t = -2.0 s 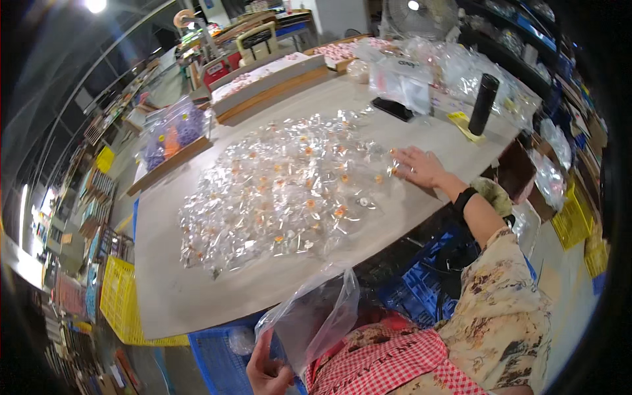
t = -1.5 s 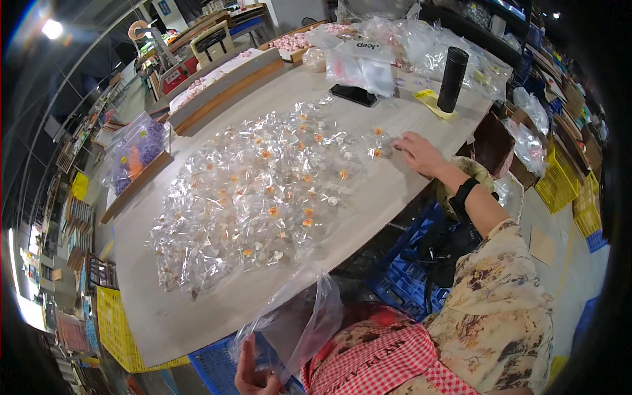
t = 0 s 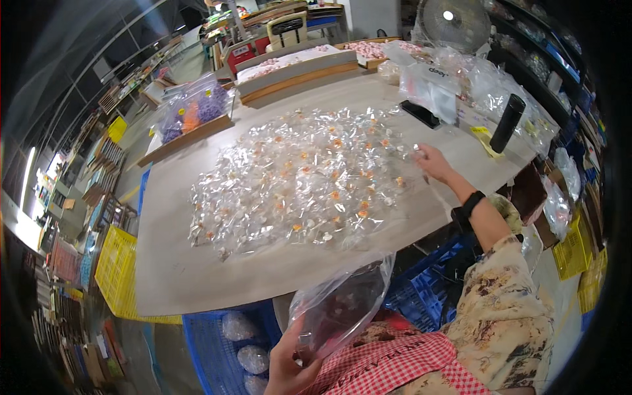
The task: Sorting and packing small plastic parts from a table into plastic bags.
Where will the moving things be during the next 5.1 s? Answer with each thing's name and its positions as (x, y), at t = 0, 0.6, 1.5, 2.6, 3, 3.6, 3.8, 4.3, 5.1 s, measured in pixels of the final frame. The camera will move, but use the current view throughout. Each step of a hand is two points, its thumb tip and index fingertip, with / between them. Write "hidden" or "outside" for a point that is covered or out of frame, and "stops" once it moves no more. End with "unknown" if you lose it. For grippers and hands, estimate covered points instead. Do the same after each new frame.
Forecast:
clear plastic bag: (339, 308) (317, 330) (322, 321) (328, 322) (333, 319) (337, 315) (339, 316) (336, 319) (334, 322)
handful of wrapped plastic parts: (418, 153) (321, 313) hidden hidden hidden hidden hidden hidden hidden
handful of wrapped plastic parts: hidden hidden (450, 179) (453, 156) (453, 156) (453, 159) (457, 161) (330, 324) hidden
left hand: (314, 354)/(297, 317) (298, 368)/(270, 326) (290, 360)/(266, 321) (293, 362)/(273, 320) (298, 357)/(277, 315) (302, 352)/(281, 309) (304, 354)/(285, 312) (321, 354)/(305, 307) (300, 360)/(282, 320)
right hand: (412, 156)/(414, 153) (339, 302)/(318, 300) (460, 173)/(471, 159) (468, 142)/(471, 136) (468, 131)/(464, 127) (447, 166)/(451, 148) (454, 165)/(455, 154) (354, 329)/(328, 318) (405, 189)/(406, 174)

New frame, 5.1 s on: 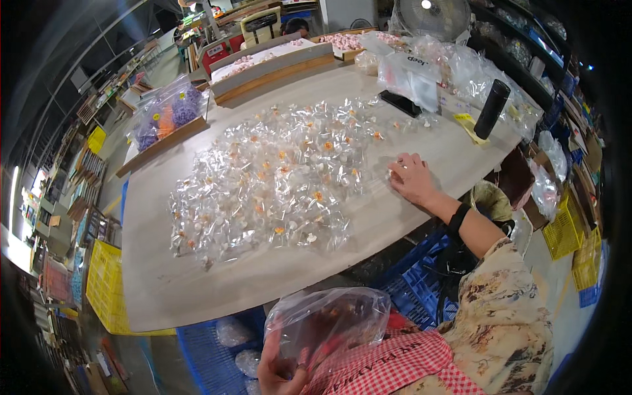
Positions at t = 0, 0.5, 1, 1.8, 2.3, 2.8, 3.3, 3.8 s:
clear plastic bag: (328, 326) (338, 329) (324, 326) (321, 314) (322, 317) (316, 331) (310, 333) (314, 329)
handful of wrapped plastic parts: (395, 174) (337, 279) hidden hidden hidden hidden hidden hidden
handful of wrapped plastic parts: hidden hidden hidden (379, 124) (392, 145) (310, 322) hidden hidden
handful of wrapped plastic parts: hidden hidden hidden hidden hidden hidden (358, 173) (420, 170)
left hand: (298, 367)/(274, 328) (308, 364)/(293, 330) (290, 372)/(261, 332) (298, 359)/(265, 315) (303, 358)/(271, 319) (310, 364)/(278, 316) (277, 376)/(246, 346) (284, 373)/(248, 337)
right hand: (392, 182)/(392, 167) (342, 282)/(348, 283) (396, 119)/(403, 103) (387, 120)/(380, 110) (389, 154)/(387, 141) (346, 334)/(313, 327) (357, 184)/(351, 161) (447, 153)/(450, 137)

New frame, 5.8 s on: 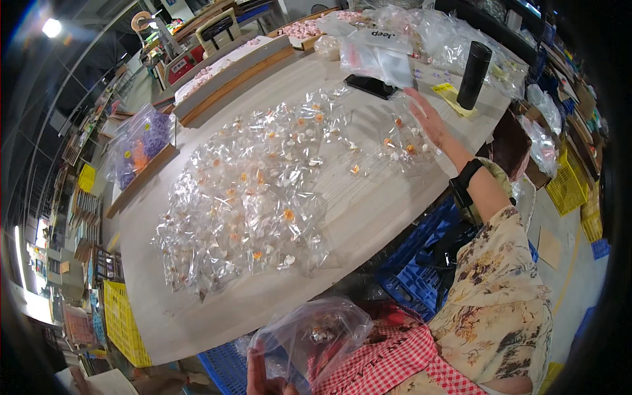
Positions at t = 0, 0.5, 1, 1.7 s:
handful of wrapped plastic parts: (407, 144) (397, 156) (401, 149) (422, 163)
left hand: (290, 387)/(252, 353) (290, 385)/(253, 351) (303, 380)/(270, 348) (310, 381)/(286, 339)
right hand: (411, 105)/(407, 91) (391, 172)/(385, 153) (398, 148)/(399, 144) (417, 162)/(418, 154)

